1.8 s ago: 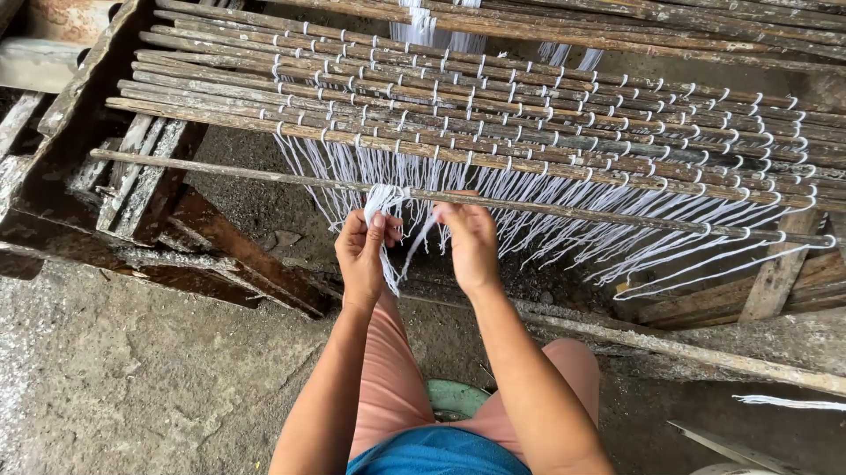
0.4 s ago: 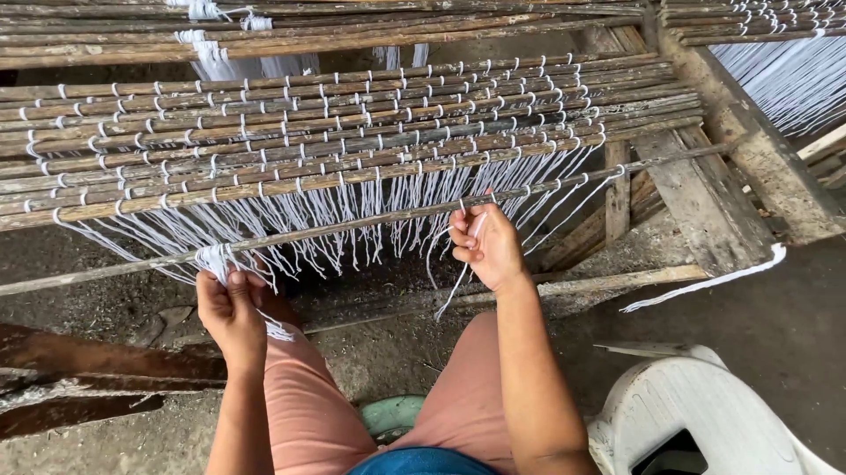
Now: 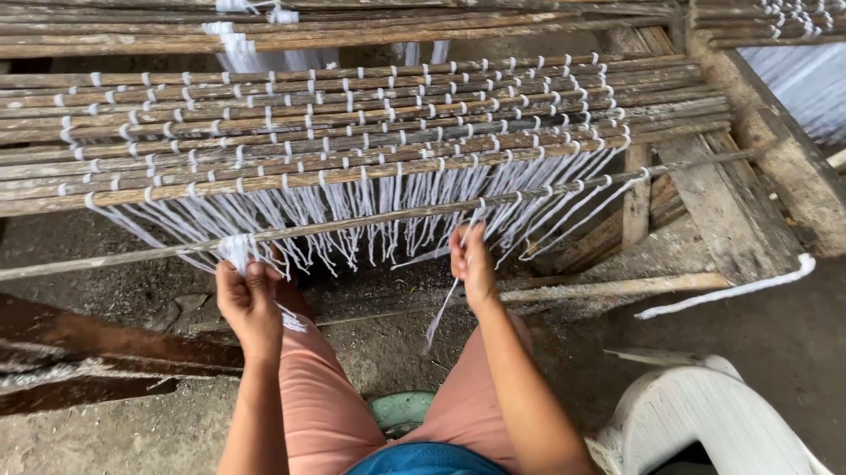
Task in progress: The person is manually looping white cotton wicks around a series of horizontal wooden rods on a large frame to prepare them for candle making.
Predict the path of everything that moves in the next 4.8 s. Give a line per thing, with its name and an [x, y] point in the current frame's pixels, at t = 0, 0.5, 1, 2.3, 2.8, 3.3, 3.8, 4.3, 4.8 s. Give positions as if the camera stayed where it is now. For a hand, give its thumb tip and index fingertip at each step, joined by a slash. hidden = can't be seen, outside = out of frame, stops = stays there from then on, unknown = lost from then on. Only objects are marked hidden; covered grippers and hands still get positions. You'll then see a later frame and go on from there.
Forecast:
bunch of white cotton wicks: [241, 257] [257, 252] [248, 251] [238, 257] [246, 253] [245, 249] [232, 260] [207, 263] [209, 264]
pair of white cotton wicks: hidden hidden hidden [418, 264] [430, 248] [451, 246] hidden hidden hidden
left hand: [251, 263]/[256, 269] [255, 263]/[267, 253] [246, 263]/[261, 261] [242, 263]/[260, 268] [247, 259]/[257, 263] [241, 259]/[255, 267] [229, 271]/[241, 266] [199, 266]/[214, 262] [213, 272]/[227, 269]
right hand: [484, 223]/[451, 245] [339, 307]/[337, 312] [260, 262]/[262, 251] [444, 199]/[413, 226] [394, 289]/[399, 295] [408, 312]/[439, 309] [244, 271]/[250, 258] [312, 245]/[309, 242] [252, 249]/[237, 265]

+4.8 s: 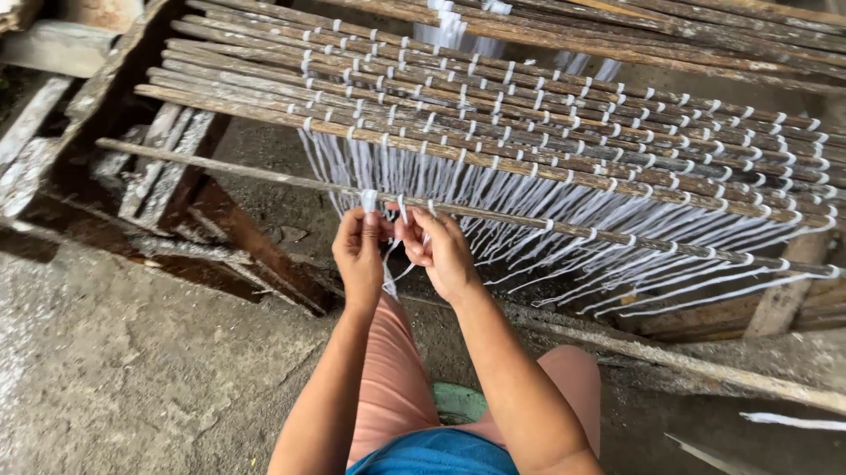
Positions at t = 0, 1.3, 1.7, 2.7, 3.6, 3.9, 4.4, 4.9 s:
bunch of white cotton wicks: [370, 206] [371, 208] [360, 201] [366, 209] [366, 204] [363, 201] [335, 191] [342, 197]
left hand: [372, 214]/[381, 215] [363, 215]/[375, 216] [346, 206]/[359, 205] [357, 219]/[369, 219] [359, 210]/[369, 210] [357, 204]/[364, 202] [321, 187]/[330, 190] [340, 195]/[351, 198]
right hand: [413, 205]/[395, 214] [418, 321]/[425, 341] [394, 211]/[391, 210] [381, 207]/[384, 205] [388, 213]/[384, 210] [376, 211]/[382, 202] [411, 201]/[414, 197] [436, 196]/[393, 216]

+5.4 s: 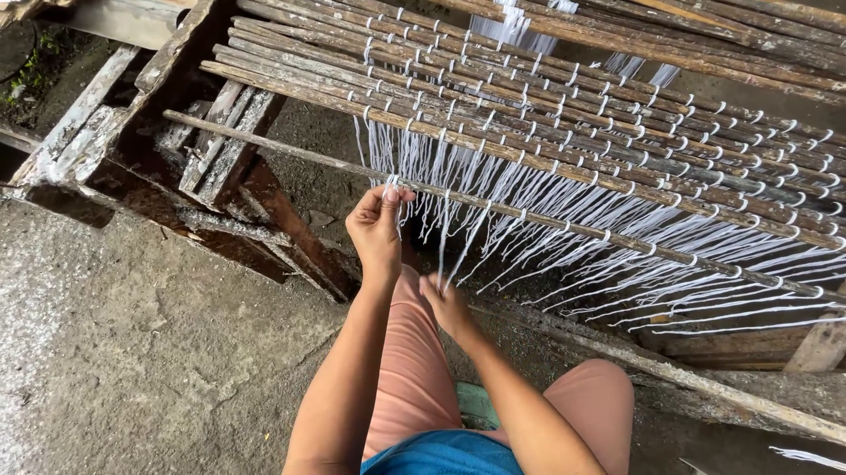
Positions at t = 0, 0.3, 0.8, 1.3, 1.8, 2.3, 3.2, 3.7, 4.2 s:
thin grey wooden rod: [509, 211] [509, 211] [509, 211] [509, 211] [509, 211] [509, 211] [509, 211] [509, 211] [533, 191]
bunch of white cotton wicks: [393, 189] [392, 188] [387, 193] [363, 180] [358, 179] [360, 185] [336, 189] hidden hidden
left hand: [392, 185]/[402, 189] [386, 193]/[394, 193] [374, 207]/[374, 213] [347, 172]/[352, 174] [345, 193]/[353, 196] [345, 199]/[345, 198] [313, 182]/[305, 171] unknown
right hand: [420, 279]/[420, 291] [445, 346]/[448, 345] [387, 199]/[389, 200] [416, 209]/[415, 212] [435, 299]/[434, 302] [368, 216]/[357, 220] [377, 268]/[385, 223] outside outside

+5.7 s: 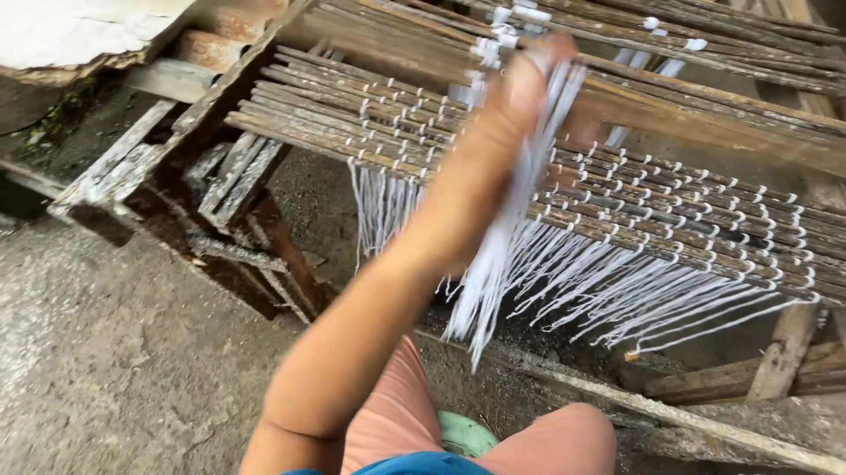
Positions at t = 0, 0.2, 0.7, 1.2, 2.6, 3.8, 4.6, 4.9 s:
light brown wooden rod: [582, 86] [520, 225] [522, 239] [595, 257] [511, 240] stops
thick bunch of white cotton wicks: [516, 205] [478, 317] [446, 289] [487, 273] [479, 255] [479, 250] [467, 247] [456, 249]
pair of white cotton wicks: hidden hidden hidden hidden hidden [524, 276] [529, 292] [653, 334]
left hand: [532, 91]/[578, 80] [494, 207]/[523, 217] [458, 214]/[478, 215] [488, 228]/[505, 230] [480, 256]/[481, 259] [491, 252]/[493, 255] [465, 256]/[473, 257] [460, 250]/[469, 253]
right hand: [790, 249]/[789, 218] [772, 304]/[760, 273] [689, 293]/[677, 281] [687, 283]/[695, 280] [517, 254]/[511, 252] [546, 259]/[540, 250] [553, 261]/[545, 259] [652, 290]/[632, 291]

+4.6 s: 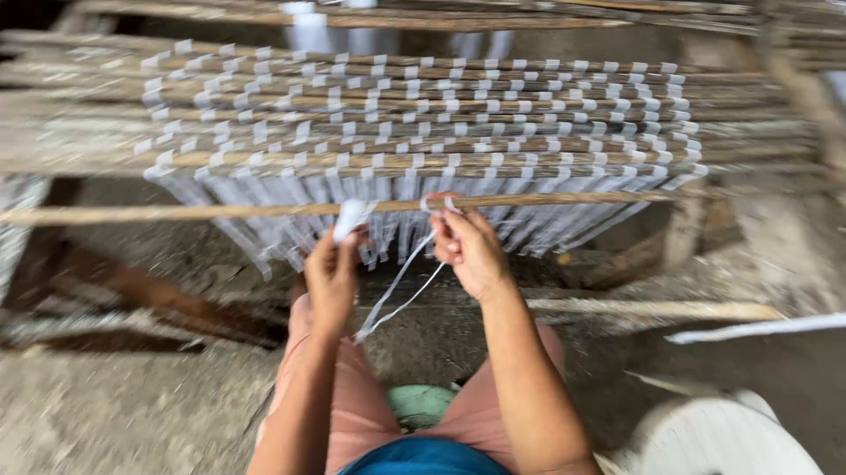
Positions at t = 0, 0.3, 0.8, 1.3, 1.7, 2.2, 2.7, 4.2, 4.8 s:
light brown wooden rod: [390, 206] [390, 206] [390, 206] [486, 202] [477, 199] [472, 201] [472, 203] [381, 206] [381, 206]
thick bunch of white cotton wicks: [350, 224] [338, 232] [336, 230] [308, 233] [292, 232] [296, 236] [297, 236] [314, 226] [320, 226]
pair of white cotton wicks: [416, 264] [549, 268] [586, 257] [569, 262] [594, 262] [634, 260] [646, 256] [625, 233] [625, 233]
pair of white cotton wicks: hidden hidden hidden hidden hidden hidden hidden [357, 229] [380, 254]
left hand: [351, 236]/[362, 233] [342, 232]/[356, 230] [339, 233]/[349, 230] [274, 201]/[312, 203] [267, 198]/[289, 219] [276, 197]/[293, 230] [278, 198]/[288, 238] [315, 231]/[333, 235] [328, 235]/[335, 235]
right hand: [446, 210]/[438, 210] [550, 209]/[532, 216] [573, 213]/[563, 223] [547, 217]/[533, 225] [575, 212]/[565, 210] [644, 201]/[633, 214] [666, 202]/[656, 213] [370, 218]/[362, 215] [345, 226]/[345, 217]

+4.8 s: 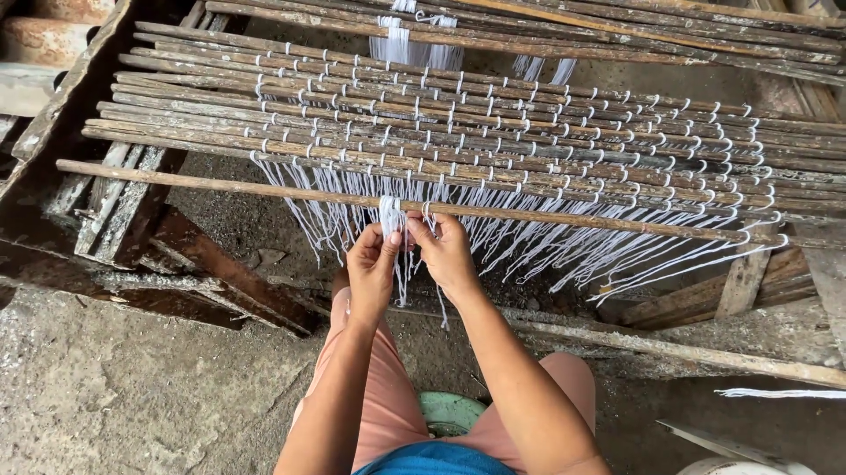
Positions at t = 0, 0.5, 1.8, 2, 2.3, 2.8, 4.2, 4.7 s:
thick bunch of white cotton wicks: [391, 222] [372, 225] [368, 221] [367, 220] [368, 222] [373, 225] [378, 221] [353, 218]
pair of white cotton wicks: [434, 257] [469, 275] [606, 294] [600, 291] [591, 286] [585, 280] hidden hidden
pair of white cotton wicks: hidden hidden hidden hidden hidden hidden [413, 253] [434, 268]
left hand: [398, 231]/[403, 232] [374, 226]/[379, 227] [376, 225]/[380, 225] [375, 227]/[378, 226] [377, 229]/[379, 226] [377, 228]/[382, 234] [370, 231]/[383, 226] [347, 212]/[357, 222]
right hand: [410, 226]/[411, 217] [504, 220]/[494, 228] [668, 239]/[654, 252] [669, 238]/[649, 247] [670, 237]/[640, 244] [492, 337]/[496, 345] [412, 215]/[413, 212] [458, 221]/[447, 221]

